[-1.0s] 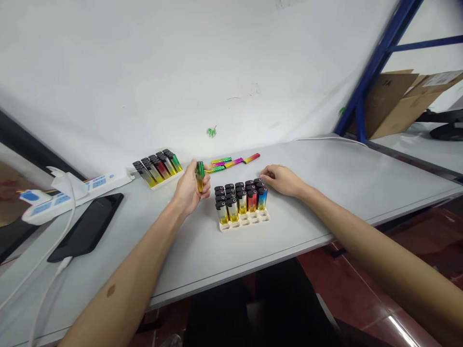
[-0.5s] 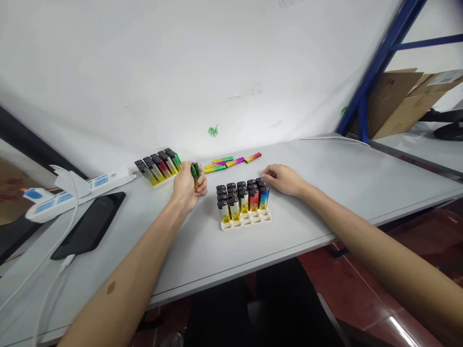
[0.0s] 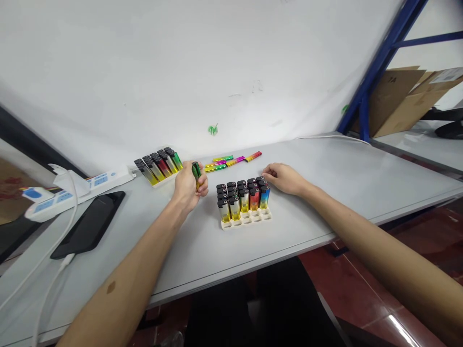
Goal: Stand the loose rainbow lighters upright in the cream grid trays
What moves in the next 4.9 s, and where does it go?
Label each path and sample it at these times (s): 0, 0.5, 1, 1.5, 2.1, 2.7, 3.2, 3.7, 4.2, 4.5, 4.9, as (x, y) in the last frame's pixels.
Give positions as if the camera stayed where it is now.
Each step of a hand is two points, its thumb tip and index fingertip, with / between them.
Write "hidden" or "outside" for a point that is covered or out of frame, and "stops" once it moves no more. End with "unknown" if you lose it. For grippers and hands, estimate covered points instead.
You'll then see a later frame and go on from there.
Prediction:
green-yellow lighter: (197, 174) (205, 155) (245, 201) (247, 207) (244, 205) stops
red-yellow lighter: (254, 156) (254, 156) (254, 156) (254, 156) (254, 156) (249, 158) (227, 177) (211, 176) (191, 174) (193, 174) (200, 175)
left hand: (196, 161)/(201, 168) (213, 157)/(212, 155) (253, 202)/(253, 195) (257, 206)/(253, 201) (246, 153)/(242, 153) (248, 169)/(251, 167) (229, 182)/(230, 173) (209, 172)/(206, 180) (193, 163)/(199, 170) (196, 164)/(202, 169) (202, 158)/(205, 169)

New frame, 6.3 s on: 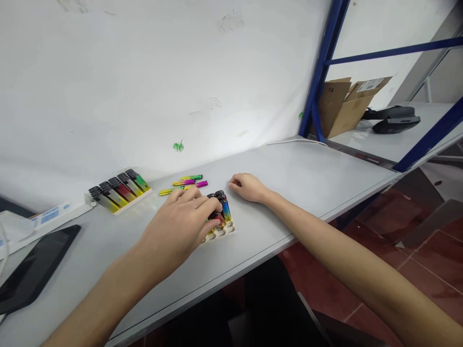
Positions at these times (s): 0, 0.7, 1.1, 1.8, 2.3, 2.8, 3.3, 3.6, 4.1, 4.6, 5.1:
magenta-yellow lighter: (197, 185) (197, 185) (199, 189) (169, 187) (165, 194) (168, 194) (171, 195) (173, 194) (176, 197) (175, 197) (165, 181)
left hand: (218, 219)/(217, 217) (202, 177)/(207, 176) (202, 190)/(200, 188) (176, 180)/(177, 186) (166, 186)/(173, 187) unknown

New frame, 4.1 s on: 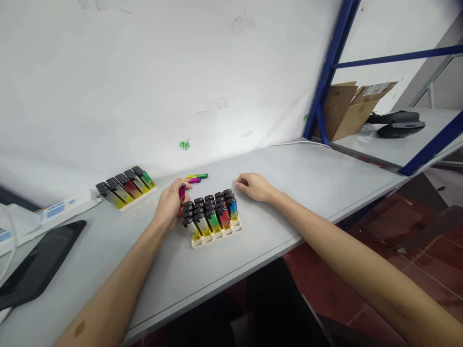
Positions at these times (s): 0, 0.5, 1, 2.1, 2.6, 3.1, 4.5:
magenta-yellow lighter: (182, 195) (181, 195) (172, 178) (239, 206) (238, 213) stops
left hand: (182, 179)/(191, 188) (182, 184)/(191, 189) (177, 174)/(175, 176) (242, 207)/(238, 208) (236, 208)/(231, 210) (237, 212)/(232, 213) (176, 184)/(177, 194)

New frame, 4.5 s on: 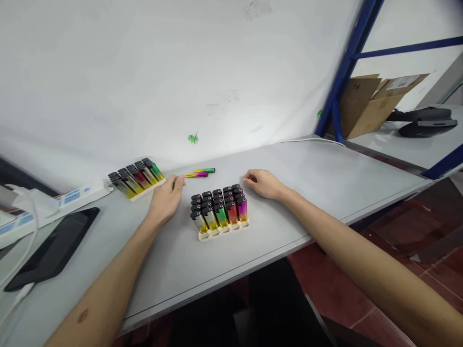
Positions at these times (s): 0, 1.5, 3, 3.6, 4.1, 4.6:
black smartphone: (55, 248) (59, 239) hidden hidden (78, 239) (76, 241)
left hand: (184, 177)/(184, 187) (97, 225)/(55, 224) unknown

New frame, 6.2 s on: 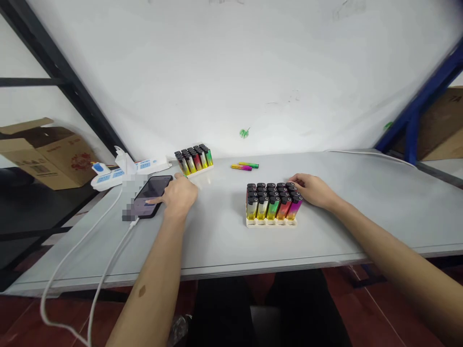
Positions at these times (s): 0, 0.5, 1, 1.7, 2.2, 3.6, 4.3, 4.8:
left hand: (189, 186)/(184, 182) (210, 181)/(206, 179) (215, 176)/(209, 177) (209, 176)/(198, 177) (206, 178)/(196, 181) (218, 178)/(216, 178) (214, 165)/(216, 173) (214, 166)/(216, 170)

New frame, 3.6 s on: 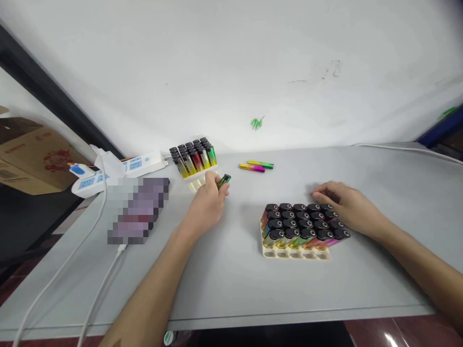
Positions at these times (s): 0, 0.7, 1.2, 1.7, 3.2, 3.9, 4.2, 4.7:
green-yellow lighter: (222, 182) (219, 186) (219, 184) hidden (274, 233) (269, 231) (267, 233) (266, 234)
left hand: (225, 186)/(222, 186) (221, 172)/(223, 182) (220, 174)/(222, 179) unknown

